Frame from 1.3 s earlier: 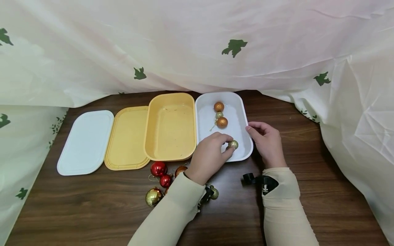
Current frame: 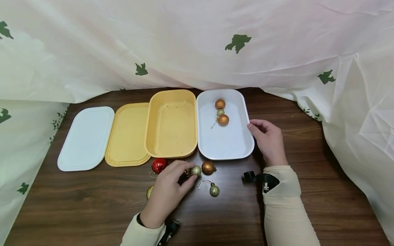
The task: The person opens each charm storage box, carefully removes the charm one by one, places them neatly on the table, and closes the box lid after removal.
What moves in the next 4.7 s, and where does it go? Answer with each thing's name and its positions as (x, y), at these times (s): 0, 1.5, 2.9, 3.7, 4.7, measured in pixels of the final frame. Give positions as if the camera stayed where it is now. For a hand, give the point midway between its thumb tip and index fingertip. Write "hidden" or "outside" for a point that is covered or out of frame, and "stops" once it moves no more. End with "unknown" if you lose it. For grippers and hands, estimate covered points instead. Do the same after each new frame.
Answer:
small gold glitter ball ornament: (196, 172) (177, 177) (180, 180) stops
left hand: (199, 173) (177, 179) (196, 155) (214, 138) (228, 120)

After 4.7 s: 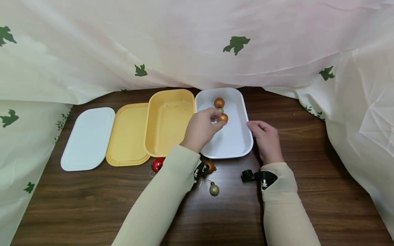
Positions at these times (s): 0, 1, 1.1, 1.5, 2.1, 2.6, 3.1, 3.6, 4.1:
orange glitter ball ornament: (223, 118) (224, 124) (225, 124) (222, 123) (193, 147) (185, 157) (185, 170) (187, 181) (188, 187)
left hand: (226, 120) (230, 126) (230, 124) (227, 123) (199, 148) (190, 159) (190, 174) (191, 185) (192, 191)

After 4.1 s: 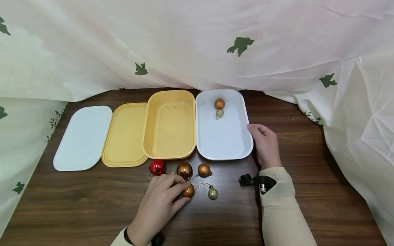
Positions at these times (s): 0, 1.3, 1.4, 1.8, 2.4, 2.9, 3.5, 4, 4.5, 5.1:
left hand: (192, 195) (194, 181) (195, 173) (206, 153) (217, 129) (223, 116) (225, 108) (227, 108) (227, 110) (229, 117)

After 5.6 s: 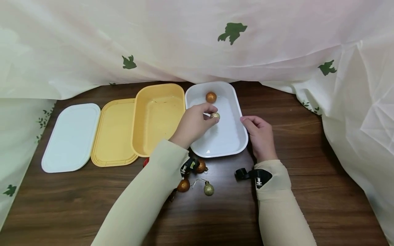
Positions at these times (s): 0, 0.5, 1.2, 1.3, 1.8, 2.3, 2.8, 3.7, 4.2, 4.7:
small gold glitter ball ornament: (215, 117) (213, 125) (196, 162) (194, 168) (194, 180) (197, 183) (197, 187) stops
left hand: (222, 115) (219, 124) (201, 163) (199, 169) (201, 181) (202, 187) (200, 176) (204, 137) (211, 118) (220, 106)

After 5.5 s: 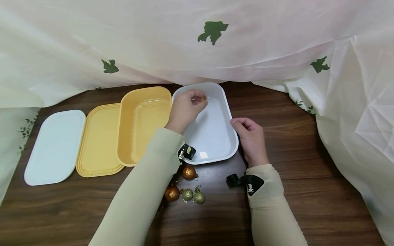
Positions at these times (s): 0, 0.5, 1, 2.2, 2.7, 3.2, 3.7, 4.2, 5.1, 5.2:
orange glitter ball ornament: (201, 99) (207, 101) (218, 112) (215, 108) (216, 109) stops
left hand: (208, 98) (210, 102) (222, 112) (224, 106) (224, 108) stops

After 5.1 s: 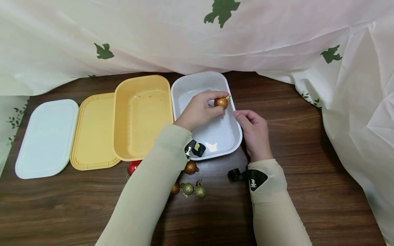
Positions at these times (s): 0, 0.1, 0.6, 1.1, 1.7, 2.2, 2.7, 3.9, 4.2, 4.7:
orange glitter ball ornament: (221, 103) (221, 103) (222, 104) (217, 112) (185, 163) (182, 202) (180, 209) (182, 184) stops
left hand: (230, 102) (230, 102) (229, 102) (224, 111) (192, 164) (187, 206) (185, 211) (178, 186) (148, 183) (93, 188)
right hand: (237, 112) (238, 112) (237, 113) (237, 112) (238, 114) (238, 114) (239, 114) (240, 115) (245, 115) (250, 164)

